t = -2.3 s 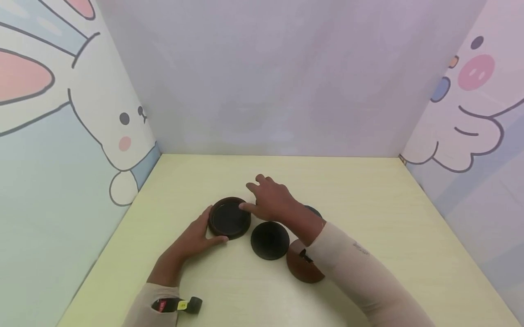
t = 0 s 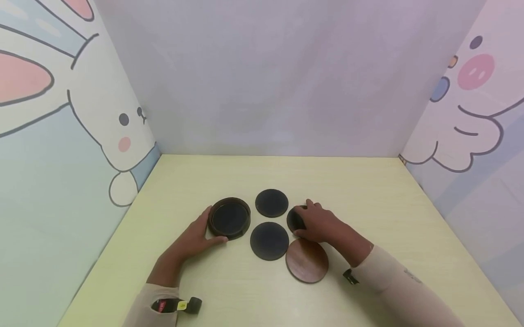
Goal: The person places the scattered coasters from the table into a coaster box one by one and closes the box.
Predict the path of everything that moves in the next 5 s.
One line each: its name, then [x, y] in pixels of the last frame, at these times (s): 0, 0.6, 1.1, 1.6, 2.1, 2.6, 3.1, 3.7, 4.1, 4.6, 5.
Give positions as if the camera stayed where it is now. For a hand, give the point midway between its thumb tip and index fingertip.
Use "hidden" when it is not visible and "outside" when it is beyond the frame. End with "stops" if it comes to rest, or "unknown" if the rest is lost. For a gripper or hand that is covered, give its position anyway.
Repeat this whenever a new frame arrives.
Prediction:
black round coaster: [304, 221] [304, 221] [303, 221] [302, 218] [299, 213] [291, 209] [279, 205] [263, 205] [251, 207] [238, 210] [230, 215]
right hand: [295, 224] [295, 226] [296, 226] [296, 222] [292, 217] [282, 211] [269, 207] [252, 209] [239, 211] [227, 211] [221, 214]

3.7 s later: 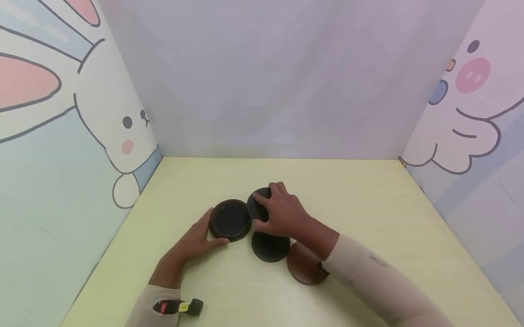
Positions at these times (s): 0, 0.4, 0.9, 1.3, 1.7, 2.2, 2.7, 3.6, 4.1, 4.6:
black round coaster: [264, 205] [253, 208] [240, 210] [232, 215] stops
right hand: [254, 209] [241, 212] [229, 212] [224, 215] [221, 216] [217, 209] [236, 197] [261, 200] [269, 208] [267, 210]

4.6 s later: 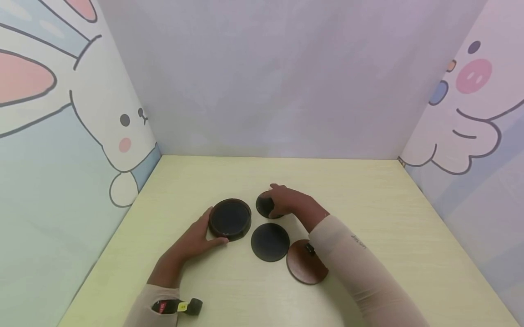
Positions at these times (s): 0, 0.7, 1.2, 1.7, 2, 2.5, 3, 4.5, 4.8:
black round coaster: [272, 204] [271, 204] [272, 204] [272, 203] [272, 203] [271, 201] [273, 192] [249, 193] [242, 197]
right hand: [266, 209] [261, 211] [262, 212] [262, 211] [263, 209] [263, 207] [264, 197] [239, 195] [231, 203]

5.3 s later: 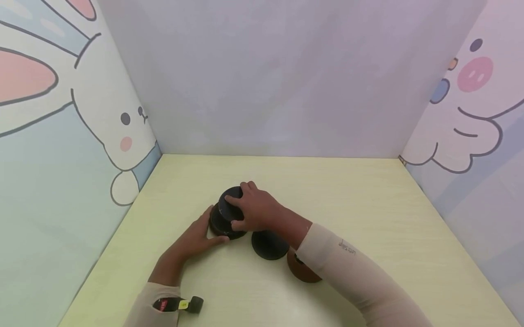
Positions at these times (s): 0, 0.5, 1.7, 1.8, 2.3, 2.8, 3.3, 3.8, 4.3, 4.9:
black round coaster: [237, 205] [233, 211] [230, 217] stops
right hand: [227, 212] [225, 216] [219, 218] [221, 217] [237, 222] [250, 231] [257, 243] [260, 251] [260, 249] [259, 245]

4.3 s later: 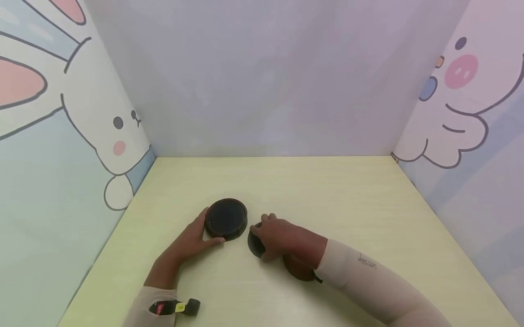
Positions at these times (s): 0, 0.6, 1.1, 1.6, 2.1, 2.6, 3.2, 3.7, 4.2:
black round coaster: [266, 240] [263, 236] [265, 233] [264, 229] [260, 222] [255, 215] [247, 208] [237, 210] [229, 215]
right hand: [255, 249] [254, 245] [257, 244] [257, 239] [252, 230] [248, 221] [240, 213] [230, 213] [222, 217]

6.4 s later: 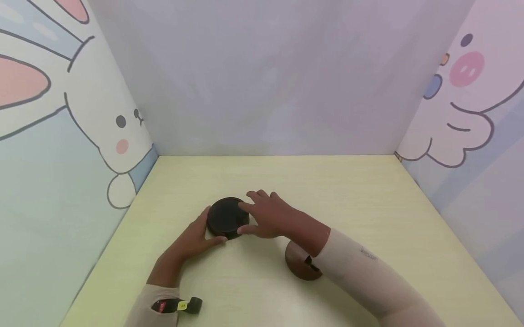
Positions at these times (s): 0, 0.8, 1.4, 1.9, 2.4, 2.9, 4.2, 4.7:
brown round box lid: [305, 259] [305, 259] [305, 259] [308, 258] [307, 258] [303, 255] [285, 221] [271, 211]
right hand: [238, 221] [275, 239] [299, 267] [304, 274] [304, 271] [300, 265] [279, 228] [262, 215]

